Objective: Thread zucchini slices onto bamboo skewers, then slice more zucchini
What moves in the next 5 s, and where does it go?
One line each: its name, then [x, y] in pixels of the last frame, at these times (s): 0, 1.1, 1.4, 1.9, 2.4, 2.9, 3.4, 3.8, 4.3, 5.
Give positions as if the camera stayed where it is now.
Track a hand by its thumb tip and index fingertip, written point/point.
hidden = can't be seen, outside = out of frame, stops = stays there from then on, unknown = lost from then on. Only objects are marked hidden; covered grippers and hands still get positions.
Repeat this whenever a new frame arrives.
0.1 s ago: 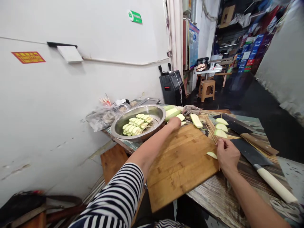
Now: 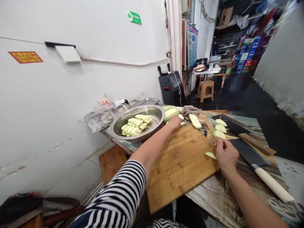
bamboo skewer with zucchini slices: [220, 130] [203, 130] [193, 134] [187, 134] [187, 134] [193, 133] [188, 139] [185, 142] [201, 131] [188, 139]
half-moon zucchini slice: [183, 124] [189, 145] hidden hidden hidden [175, 146] [175, 146] [175, 146] [175, 146] [169, 131]
left hand: [181, 126]/[182, 123] [190, 146]/[193, 141] [194, 134]/[196, 136] [190, 135]/[190, 136] [188, 132]/[191, 134] [193, 133]/[197, 137] [184, 130]/[189, 132] [175, 125]/[179, 126] [183, 130]/[182, 126] [175, 129]/[176, 128]
right hand: [219, 140]/[215, 142] [206, 143]/[204, 141] [196, 148]/[194, 147] [192, 151]/[189, 150] [193, 149]/[190, 150] [196, 149]/[193, 150] [192, 151]/[189, 152] [191, 153]/[189, 154] [202, 144]/[200, 144] [194, 152]/[192, 151]

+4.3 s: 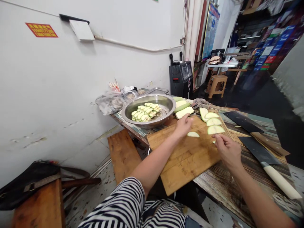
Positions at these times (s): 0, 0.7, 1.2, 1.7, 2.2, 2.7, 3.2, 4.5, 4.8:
bamboo skewer with zucchini slices: [214, 124] [200, 130] [194, 135] stops
half-moon zucchini slice: [193, 134] [184, 120] [177, 120] [178, 120] [178, 119] [179, 120] [180, 120] [182, 120] [183, 120]
left hand: [196, 121]/[195, 118] [186, 119]/[187, 119] [178, 118]/[180, 116] [179, 118]/[180, 116] [179, 118]/[180, 116] [180, 118]/[182, 117] [181, 118]/[182, 116] [183, 118]/[184, 117] [183, 118]/[185, 118]
right hand: [215, 136]/[211, 137] [205, 143]/[202, 143] [200, 146]/[199, 147] stops

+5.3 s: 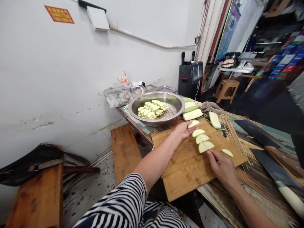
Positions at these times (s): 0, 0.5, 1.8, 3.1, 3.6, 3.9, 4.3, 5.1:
bamboo skewer with zucchini slices: [202, 139] [201, 139] [202, 139] [213, 131] [159, 106] [153, 111] stops
halved zucchini piece: [215, 120] [215, 120] [215, 120] [215, 120] [215, 120] [215, 120] [215, 120] [208, 129]
left hand: [192, 121]/[195, 121] [192, 121]/[193, 121] [191, 121]/[193, 122] [200, 133]/[198, 128] [181, 160]/[184, 154] [178, 158]/[181, 157] [176, 156]/[181, 154] unknown
right hand: [208, 152]/[206, 151] [208, 153]/[205, 151] [207, 152]/[205, 152] [220, 149]/[219, 146] [162, 106]/[164, 108] [154, 110]/[156, 112] [224, 133]/[223, 132] [271, 150]/[273, 150]

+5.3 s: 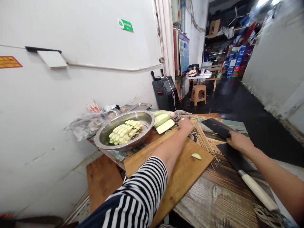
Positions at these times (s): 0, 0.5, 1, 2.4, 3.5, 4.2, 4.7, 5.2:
halved zucchini piece: [176, 141] [168, 155] [160, 167] [162, 171] [162, 171] [161, 172] stops
black cleaver with brown wooden handle: [229, 133] [231, 126] [214, 167] [192, 168] [188, 169] [185, 169] [182, 170] [183, 175]

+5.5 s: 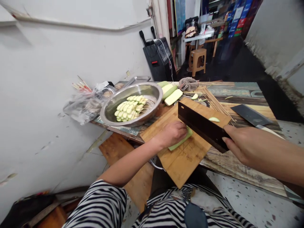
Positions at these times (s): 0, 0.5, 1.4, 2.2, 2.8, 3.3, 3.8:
halved zucchini piece: [181, 139] [179, 140] [178, 141] [178, 142] [176, 142] [184, 140] [193, 138]
black cleaver with brown wooden handle: [211, 131] [210, 135] [208, 141] [207, 143] [206, 142] [209, 138] hidden
left hand: [189, 135]/[187, 134] [189, 135]/[187, 135] [187, 136]/[186, 136] [185, 137]/[183, 137] [183, 138]/[182, 138] unknown

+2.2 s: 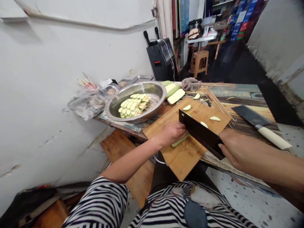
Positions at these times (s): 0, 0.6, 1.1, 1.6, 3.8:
halved zucchini piece: [180, 138] [179, 138] [187, 136] [195, 134] [192, 131]
black cleaver with brown wooden handle: [209, 139] [208, 138] [211, 133] hidden [225, 134]
right hand: [222, 144]/[221, 149] [223, 143]/[223, 147] [230, 154]/[221, 149] unknown

